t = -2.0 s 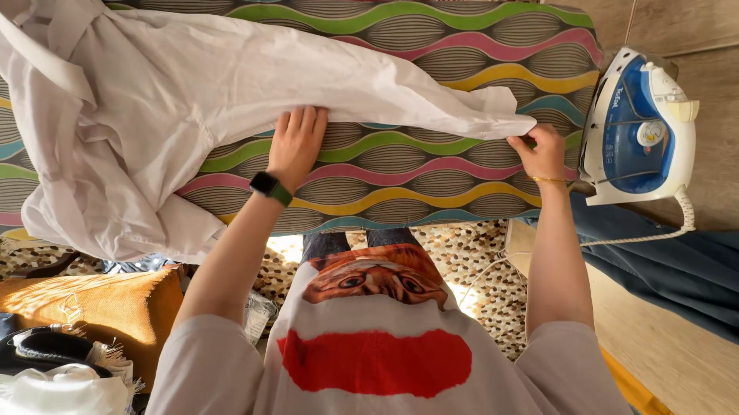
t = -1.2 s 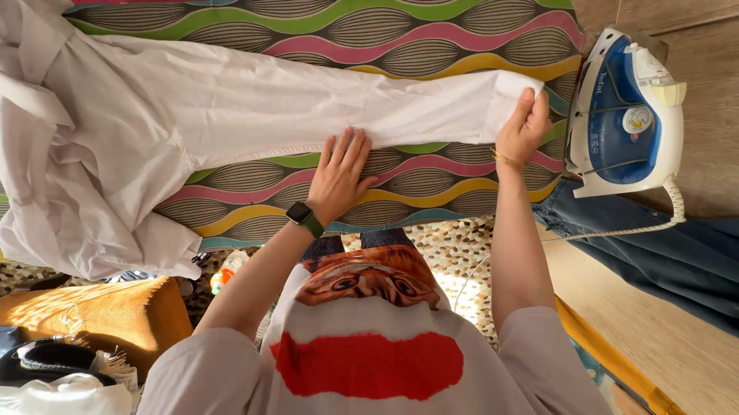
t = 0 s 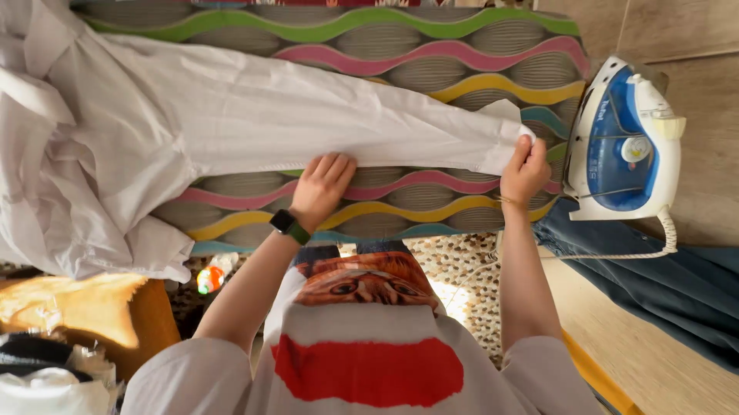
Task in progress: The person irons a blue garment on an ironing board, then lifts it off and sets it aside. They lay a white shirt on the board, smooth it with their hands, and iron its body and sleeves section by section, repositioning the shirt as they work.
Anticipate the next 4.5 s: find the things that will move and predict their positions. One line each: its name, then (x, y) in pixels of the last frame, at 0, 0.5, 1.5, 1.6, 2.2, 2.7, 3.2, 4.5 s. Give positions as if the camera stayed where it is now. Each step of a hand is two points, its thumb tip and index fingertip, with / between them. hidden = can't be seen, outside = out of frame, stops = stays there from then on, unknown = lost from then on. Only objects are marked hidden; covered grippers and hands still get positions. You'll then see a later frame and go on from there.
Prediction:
white long-sleeved shirt: (167, 121) (158, 119) (173, 132) (170, 125) (161, 131) (161, 135) (150, 134) (152, 133)
left hand: (342, 174)/(353, 158) (363, 190)/(356, 154) (331, 189)/(300, 140) (295, 182)/(255, 136) (214, 189)/(210, 166) (183, 181)/(180, 168) (181, 169)/(176, 169) (264, 198)/(229, 154)
right hand: (525, 133)/(524, 141) (354, 114)/(360, 94) (309, 141)/(319, 96) (306, 142)/(323, 92) (318, 162)/(304, 158) (332, 163)/(308, 160) (257, 171)/(219, 162) (196, 3)/(209, 0)

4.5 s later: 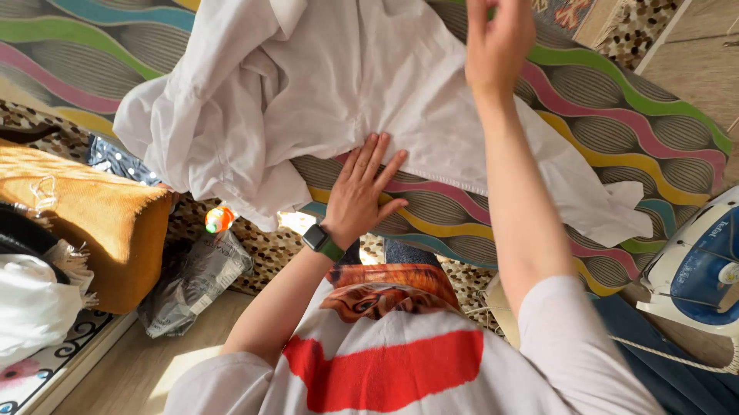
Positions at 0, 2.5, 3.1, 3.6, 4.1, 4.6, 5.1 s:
white long-sleeved shirt: (341, 92) (319, 77) (327, 87) (339, 88) (339, 91) (340, 88) (349, 98)
left hand: (408, 203)/(404, 149) (376, 166)/(366, 120) (420, 61)/(412, 2) (406, 200)/(404, 165) (418, 202)/(422, 170) (403, 176)/(372, 134) (407, 185)/(382, 143)

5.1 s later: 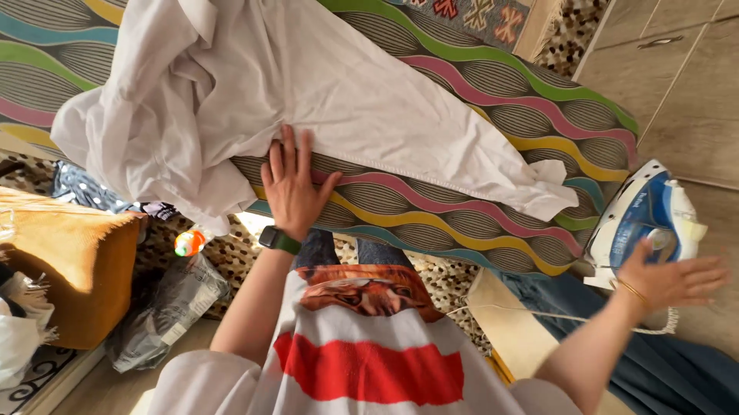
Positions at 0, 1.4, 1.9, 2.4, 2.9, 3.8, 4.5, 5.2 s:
white long-sleeved shirt: (263, 86) (285, 75) (261, 50) hidden hidden (272, 56) stops
blue and white steam iron: (647, 228) (406, 176) (339, 129) (420, 188) (355, 44) (434, 177) (429, 163) (340, 95)
left hand: (338, 169)/(302, 128) (270, 141)/(273, 123) (246, 87)/(241, 79) unknown
right hand: (640, 236)/(720, 254) (413, 192)/(435, 189) (352, 146)/(372, 138) (426, 205)/(448, 204) (369, 58)/(387, 42) (440, 193)/(459, 184) (442, 174)/(464, 169) (329, 112)/(341, 107)

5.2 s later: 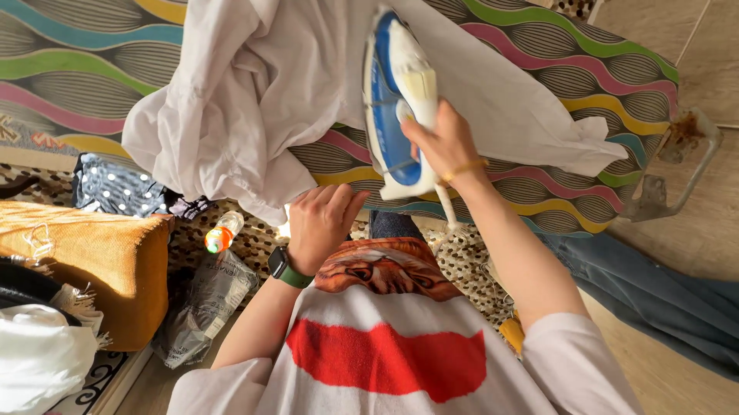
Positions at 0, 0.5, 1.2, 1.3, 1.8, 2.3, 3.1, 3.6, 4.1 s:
white long-sleeved shirt: (318, 75) (318, 75) (318, 75) (318, 75) (306, 58) (295, 33) (283, 45) (283, 45) (308, 52)
blue and white steam iron: (401, 101) (374, 54) (373, 59) (368, 49) (373, 68) outside (373, 94) (356, 72) (470, 86)
left hand: (366, 193)/(343, 206) (319, 194)/(303, 205) (300, 165)/(289, 171) (293, 106)/(287, 101) outside outside (321, 163)/(313, 151) (385, 106)/(368, 87) (481, 118)/(470, 98)
right hand: (405, 123)/(413, 115) (375, 46)/(388, 49) (381, 71)/(392, 68) (373, 51)/(385, 50) (378, 84)/(393, 82) outside (377, 111)/(384, 109) (518, 134)/(528, 127) (577, 158)/(563, 165)

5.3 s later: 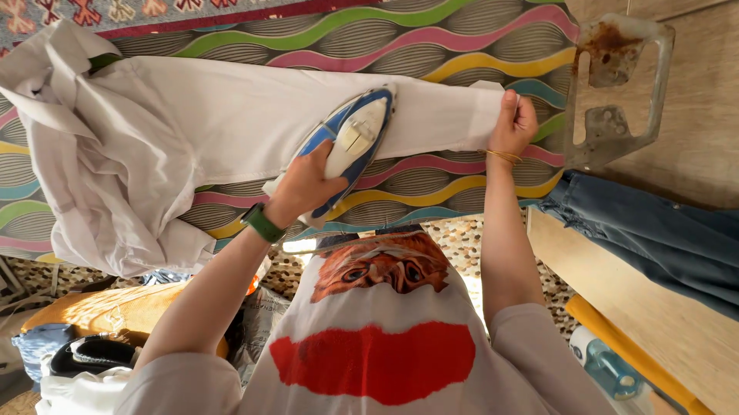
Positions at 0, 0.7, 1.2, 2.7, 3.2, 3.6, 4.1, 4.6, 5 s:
white long-sleeved shirt: (179, 133) (176, 130) (159, 132) (164, 120) (157, 120) (167, 130) (180, 135) (185, 134) (174, 137)
blue and white steam iron: (338, 148) (347, 117) (229, 119) (327, 137) (370, 135) (328, 152) (284, 167) (389, 128) (354, 122)
left hand: (344, 181)/(335, 151) (354, 144)/(336, 121) (231, 143)/(221, 131) (307, 163)/(311, 138) (359, 156)/(362, 140) (315, 176)/(319, 152) (276, 197)/(269, 181) (386, 152)/(378, 131) (348, 143)/(334, 125)
right hand: (511, 92)/(504, 107) (501, 96)/(497, 95) (496, 95)/(492, 95) (459, 155)/(474, 149) (463, 147)/(476, 141) (477, 118)/(487, 123) (511, 99)/(498, 103) (500, 106)/(500, 111) (497, 107)/(499, 111)

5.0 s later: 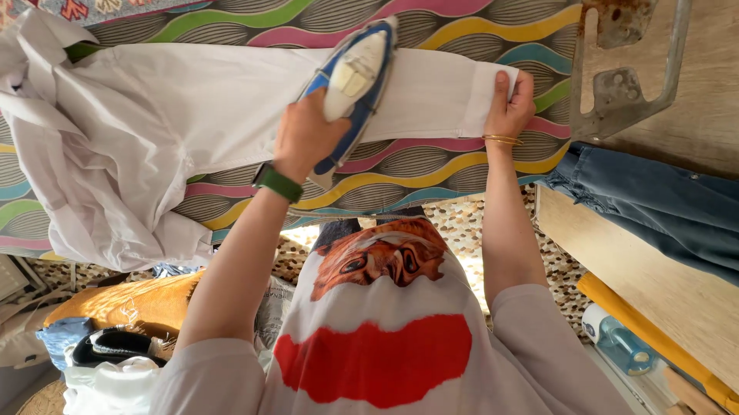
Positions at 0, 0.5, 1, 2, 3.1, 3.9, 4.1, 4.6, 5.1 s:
white long-sleeved shirt: (167, 124) (160, 124) (175, 129) (162, 137) (162, 148) (171, 156) (166, 156) (174, 158) (180, 150)
blue and white steam iron: (349, 98) (244, 108) (350, 141) (283, 64) (297, 124) (254, 138) (299, 151) (226, 159) (274, 91)
left hand: (344, 121)/(329, 103) (242, 135)/(240, 131) (348, 176)/(345, 150) (296, 65)/(286, 57) (312, 149)/(294, 139) (285, 144)/(272, 146) (330, 171)/(307, 173) (251, 165)/(240, 168) (303, 102)/(283, 94)

